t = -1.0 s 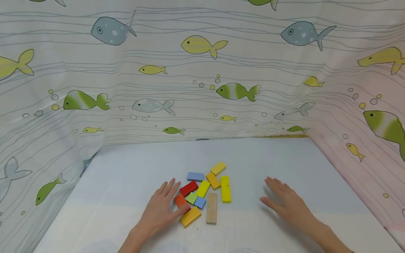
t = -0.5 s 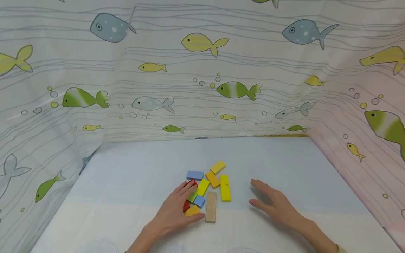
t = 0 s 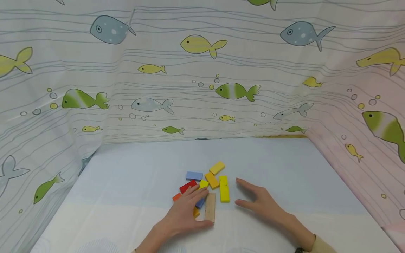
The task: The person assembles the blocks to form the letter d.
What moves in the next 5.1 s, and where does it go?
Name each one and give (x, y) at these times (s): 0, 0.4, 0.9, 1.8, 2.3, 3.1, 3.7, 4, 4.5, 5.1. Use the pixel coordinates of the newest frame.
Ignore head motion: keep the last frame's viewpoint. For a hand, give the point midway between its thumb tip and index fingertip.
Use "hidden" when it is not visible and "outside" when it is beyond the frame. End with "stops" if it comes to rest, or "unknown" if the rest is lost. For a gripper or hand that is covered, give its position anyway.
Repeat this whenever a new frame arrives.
long plain wooden block: (210, 207) (210, 207) (210, 207) (211, 208) (223, 212) (251, 222) (254, 219) stops
long yellow block: (224, 189) (224, 189) (224, 189) (225, 190) (235, 187) (253, 188) (253, 187) (253, 187) (250, 188) (249, 187)
left hand: (208, 208) (209, 209) (207, 209) (208, 210) (219, 214) (249, 225) (252, 222) stops
right hand: (233, 192) (225, 189) unknown

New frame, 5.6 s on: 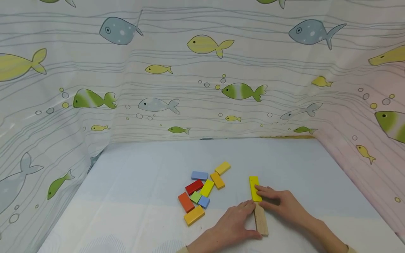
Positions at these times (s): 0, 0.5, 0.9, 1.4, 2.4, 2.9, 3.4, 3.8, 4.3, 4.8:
yellow-orange block: (218, 180) (218, 180) (218, 180) (218, 180) (218, 180) (217, 180) (218, 179) (219, 176) (223, 181) (239, 177)
left hand: (258, 220) (258, 220) (258, 220) (238, 195) (214, 181) (213, 181) (213, 179) (214, 178) (219, 182) (235, 178)

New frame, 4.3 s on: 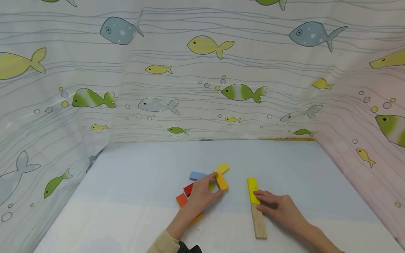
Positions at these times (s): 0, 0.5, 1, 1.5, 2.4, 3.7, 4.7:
yellow-orange block: (222, 182) (238, 178) (245, 174) (248, 172) stops
left hand: (217, 183) (234, 180) (242, 174) (244, 171) (246, 171) (246, 169) (231, 170)

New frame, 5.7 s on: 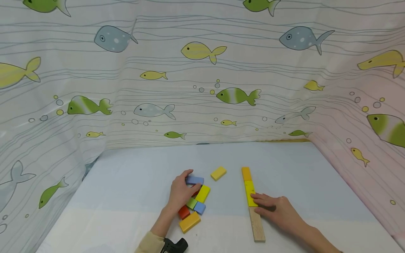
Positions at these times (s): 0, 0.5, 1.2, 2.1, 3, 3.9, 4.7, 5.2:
blue rectangular block: (196, 181) (196, 181) (195, 180) (194, 179) (195, 177) (199, 176) (222, 171) (233, 167)
left hand: (192, 179) (192, 179) (192, 180) (190, 180) (190, 179) (195, 177) (216, 171) (227, 167)

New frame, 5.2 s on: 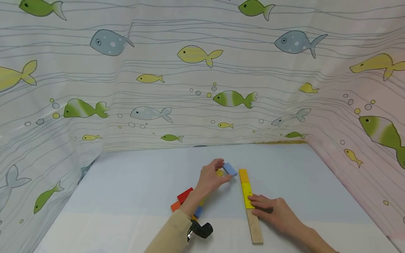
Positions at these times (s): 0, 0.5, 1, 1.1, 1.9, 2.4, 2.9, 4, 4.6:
blue rectangular block: (230, 169) (236, 165) (238, 162) stops
left hand: (224, 169) (230, 165) (232, 161) (232, 160) (235, 162) (235, 162) (236, 162) (235, 161) (223, 169)

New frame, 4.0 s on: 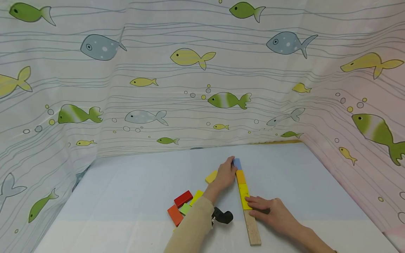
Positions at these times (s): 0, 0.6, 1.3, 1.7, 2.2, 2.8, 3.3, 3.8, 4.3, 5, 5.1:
left hand: (232, 162) (220, 171) (187, 188) (179, 191) (179, 197) (180, 199) (180, 199) (180, 199) (180, 198) (183, 193) (185, 193)

